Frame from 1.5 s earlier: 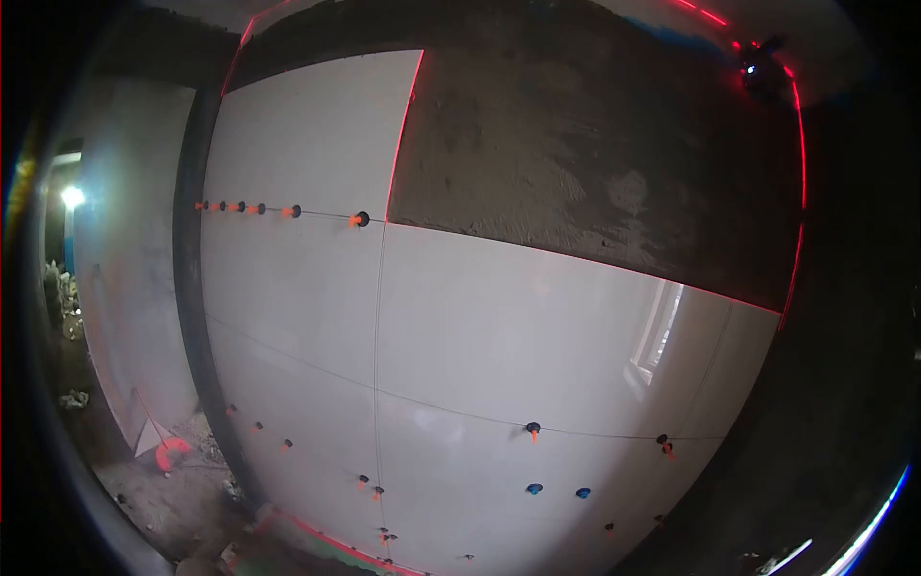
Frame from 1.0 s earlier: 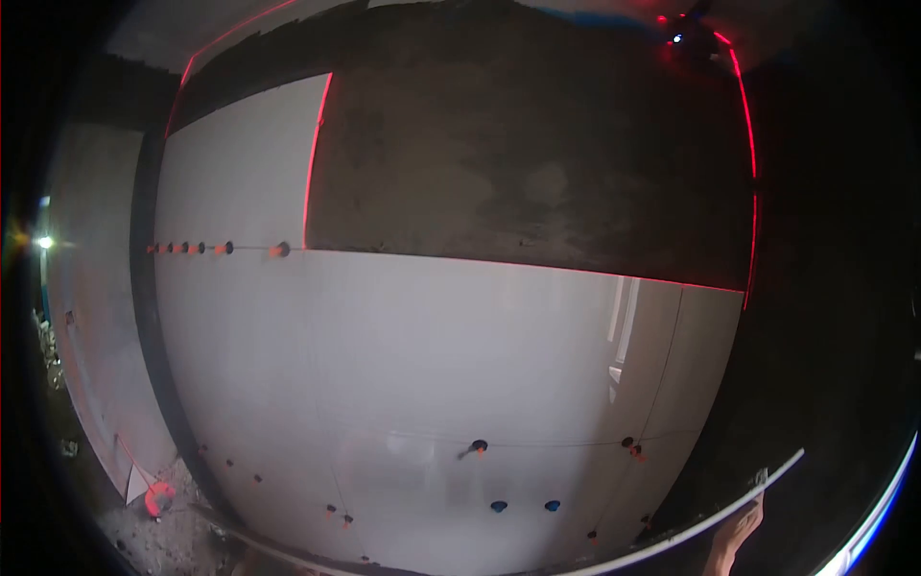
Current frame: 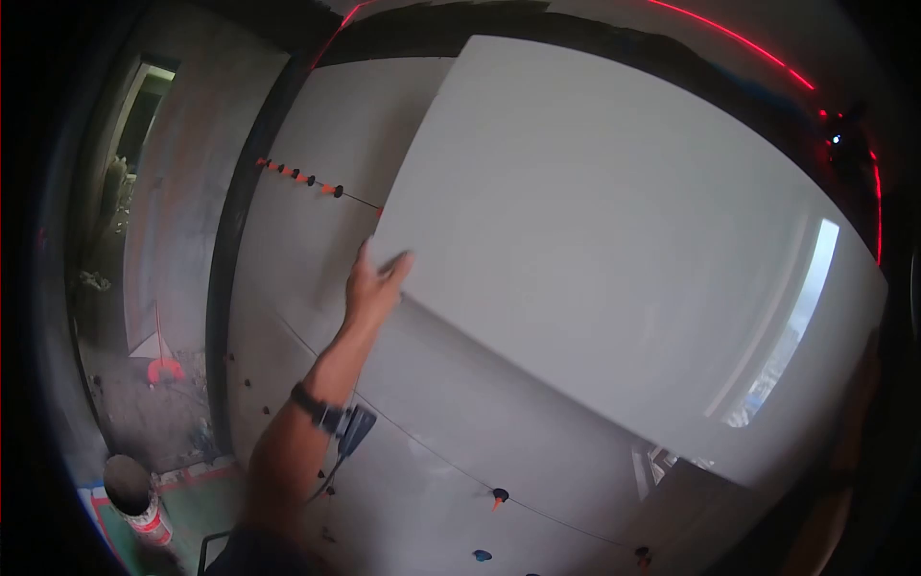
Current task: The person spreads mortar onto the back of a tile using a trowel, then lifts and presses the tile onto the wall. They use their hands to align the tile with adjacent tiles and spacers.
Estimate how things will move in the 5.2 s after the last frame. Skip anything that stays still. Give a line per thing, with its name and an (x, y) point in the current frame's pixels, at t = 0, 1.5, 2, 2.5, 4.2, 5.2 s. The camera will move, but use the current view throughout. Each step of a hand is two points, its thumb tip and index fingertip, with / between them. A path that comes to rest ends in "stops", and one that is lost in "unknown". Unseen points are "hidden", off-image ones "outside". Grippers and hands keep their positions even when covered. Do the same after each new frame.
large glossy white tile: (633, 242) (661, 212) (650, 203) (645, 208) hidden (577, 173)
left hand: (412, 255)/(378, 238) (469, 189)/(430, 177) stops
right hand: (858, 416)/(864, 409) (838, 249)/(849, 234) (834, 245)/(837, 249) (834, 243)/(839, 252) unknown

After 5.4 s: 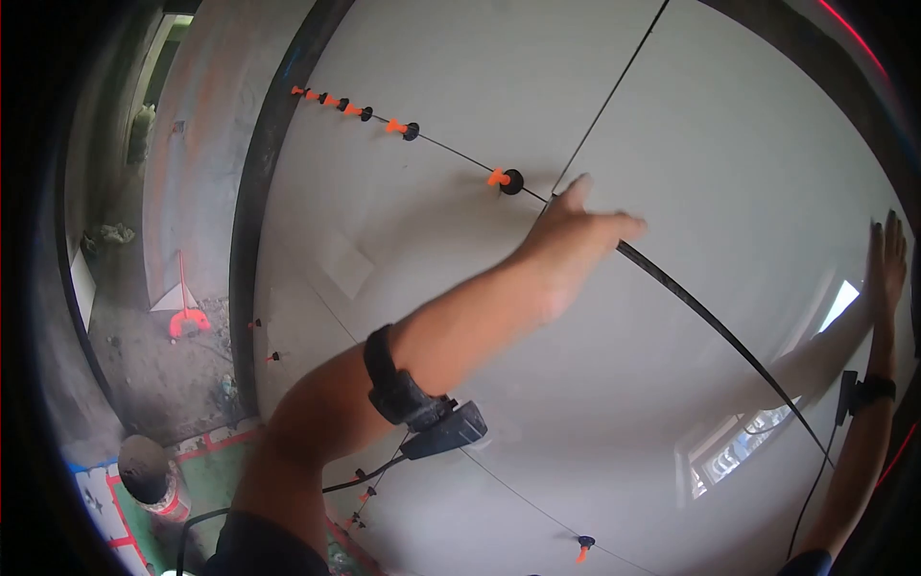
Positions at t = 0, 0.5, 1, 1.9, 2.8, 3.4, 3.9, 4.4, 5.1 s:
large glossy white tile: (784, 199) (770, 193) (828, 280) (774, 223) (752, 173) (751, 184) (773, 177) (772, 168) (759, 164)
left hand: (641, 224)/(585, 196) (689, 297)/(715, 231) (676, 274)/(702, 208) (682, 287)/(710, 226) (676, 242)/(676, 177) (644, 203)/(630, 138) (652, 208)/(642, 137) (667, 150)/(644, 83) (608, 146)/(636, 65)
right hand: (876, 235)/(893, 213) (868, 201)/(889, 185) (807, 409)/(848, 366) (831, 398)/(865, 359) (800, 231)/(815, 185) (789, 83)/(808, 28) (700, 42)/(736, 22) (692, 39)/(726, 16) (696, 20)/outside

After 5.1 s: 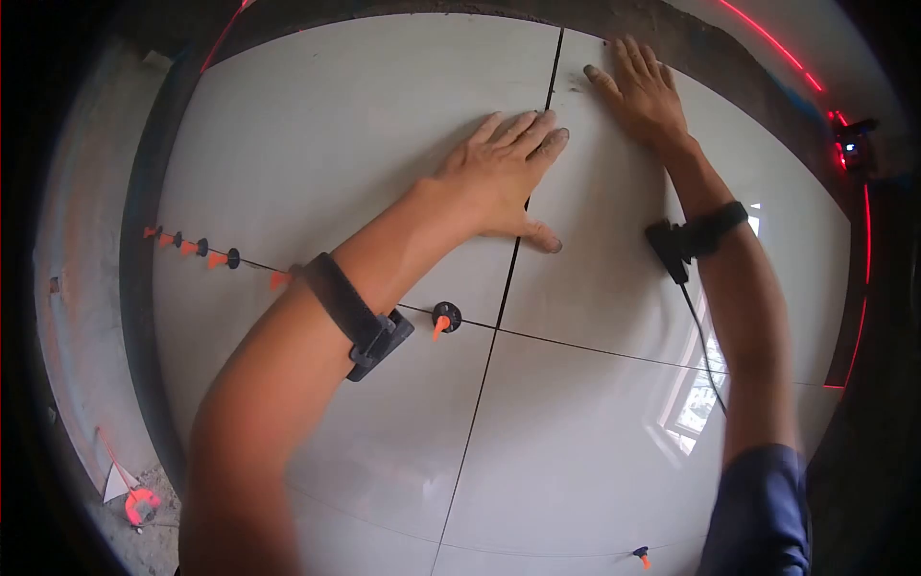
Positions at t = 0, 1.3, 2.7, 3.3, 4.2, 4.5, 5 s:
large glossy white tile: (705, 213) (726, 211) (760, 259) (737, 257) (711, 258) (724, 256) (727, 268)
left hand: (549, 240)/(561, 132) (525, 268)/(549, 159) (539, 243)/(531, 199) (643, 359)/(638, 276) (648, 352)/(634, 259) (644, 333)/(634, 259) (625, 294)/(594, 234)
right hand: (607, 55)/(631, 14) (593, 147)/(620, 94) (801, 308)/(818, 277) (650, 369)/(663, 310) (645, 370)/(658, 288) unknown

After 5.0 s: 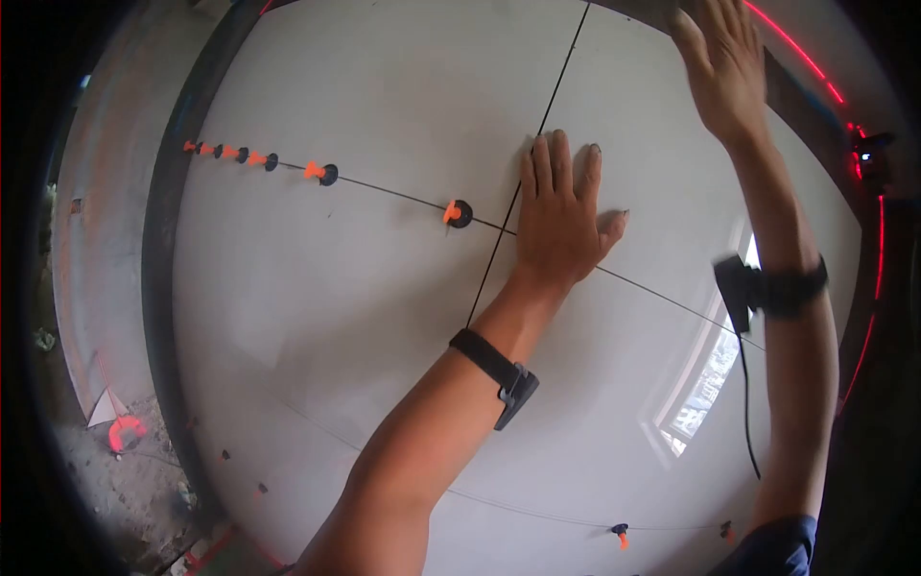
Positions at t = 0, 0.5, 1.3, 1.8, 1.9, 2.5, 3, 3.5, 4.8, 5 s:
large glossy white tile: (712, 180) (713, 157) (705, 149) (701, 144) (703, 149) (697, 140) (675, 137) (675, 128) (769, 233) (772, 217)
left hand: (621, 212)/(593, 149) (615, 209)/(587, 142) (606, 204)/(582, 140) (606, 206)/(584, 142) (609, 206)/(586, 142) (608, 204)/(584, 141) (609, 209)/(584, 146) (607, 205)/(581, 143) (561, 213)/(566, 164) (573, 234)/(577, 169)
right hand: (654, 36)/outside outside (592, 19)/outside outside (600, 35)/(635, 10) (589, 54)/(611, 15) (603, 111)/(612, 75) (627, 115)/(632, 68) (792, 249)/(816, 224) (840, 138)/(854, 114)

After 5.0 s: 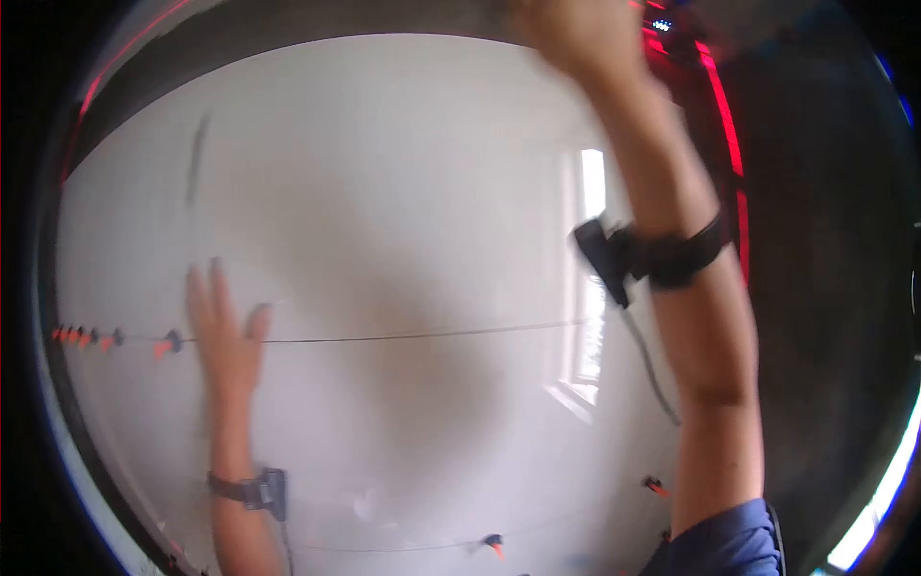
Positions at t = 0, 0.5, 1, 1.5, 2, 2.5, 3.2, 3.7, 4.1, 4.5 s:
large glossy white tile: (417, 180) (319, 174) (297, 175) (269, 171) (262, 163) (235, 196) (320, 173) (409, 195) (495, 193) (508, 188)
left hand: (251, 310)/(211, 263) (252, 314)/(196, 269) (259, 314)/(204, 265) (251, 314)/(201, 265) (248, 364)/(203, 317) (245, 375)/(205, 326) (240, 377)/(197, 334) (247, 315)/(212, 270) (235, 315)/(216, 277) (278, 311)/(258, 259)
right hand: (484, 1)/outside (289, 41)/outside (236, 101)/(261, 53) (201, 78)/(229, 39) (202, 161)/(221, 105) (194, 226)/(202, 163) (320, 376)/(319, 310) (511, 365)/(547, 313) (603, 333)/(642, 301) (520, 267)/(547, 212)

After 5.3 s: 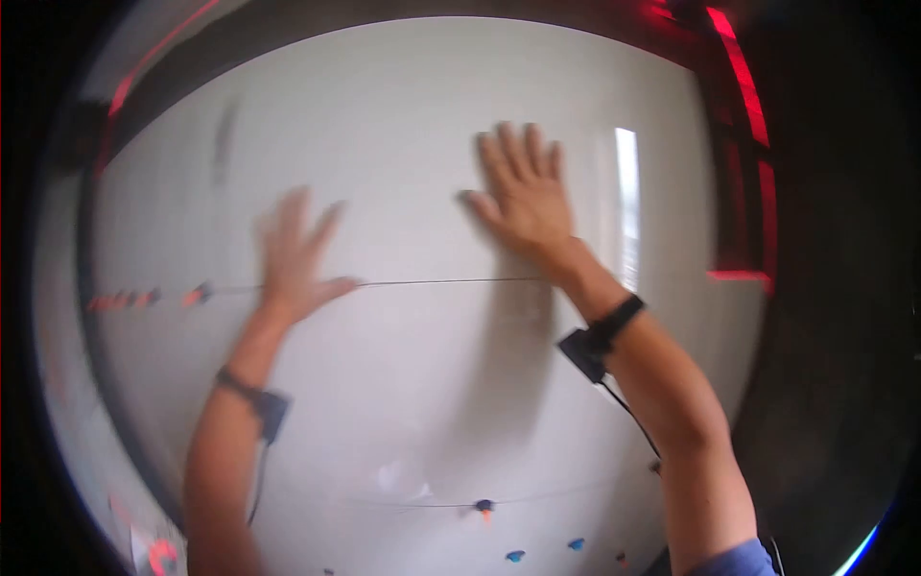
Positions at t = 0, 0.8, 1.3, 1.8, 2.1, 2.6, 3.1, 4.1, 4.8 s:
large glossy white tile: (475, 144) (430, 107) (413, 113) (390, 108) (410, 109) (381, 122) (401, 109) (508, 92) (463, 126)
left hand: (343, 286)/(333, 206) (317, 227)/(270, 175) (337, 202)/(291, 152) (369, 221)/(319, 154) unknown
right hand: (470, 191)/(489, 135) (313, 174)/(330, 114) (320, 117)/(342, 64) (332, 103)/(345, 55) (335, 103)/(343, 55) (327, 112)/(338, 60) (313, 120)/(326, 66) (424, 150)/(422, 92) (492, 155)/(495, 101)

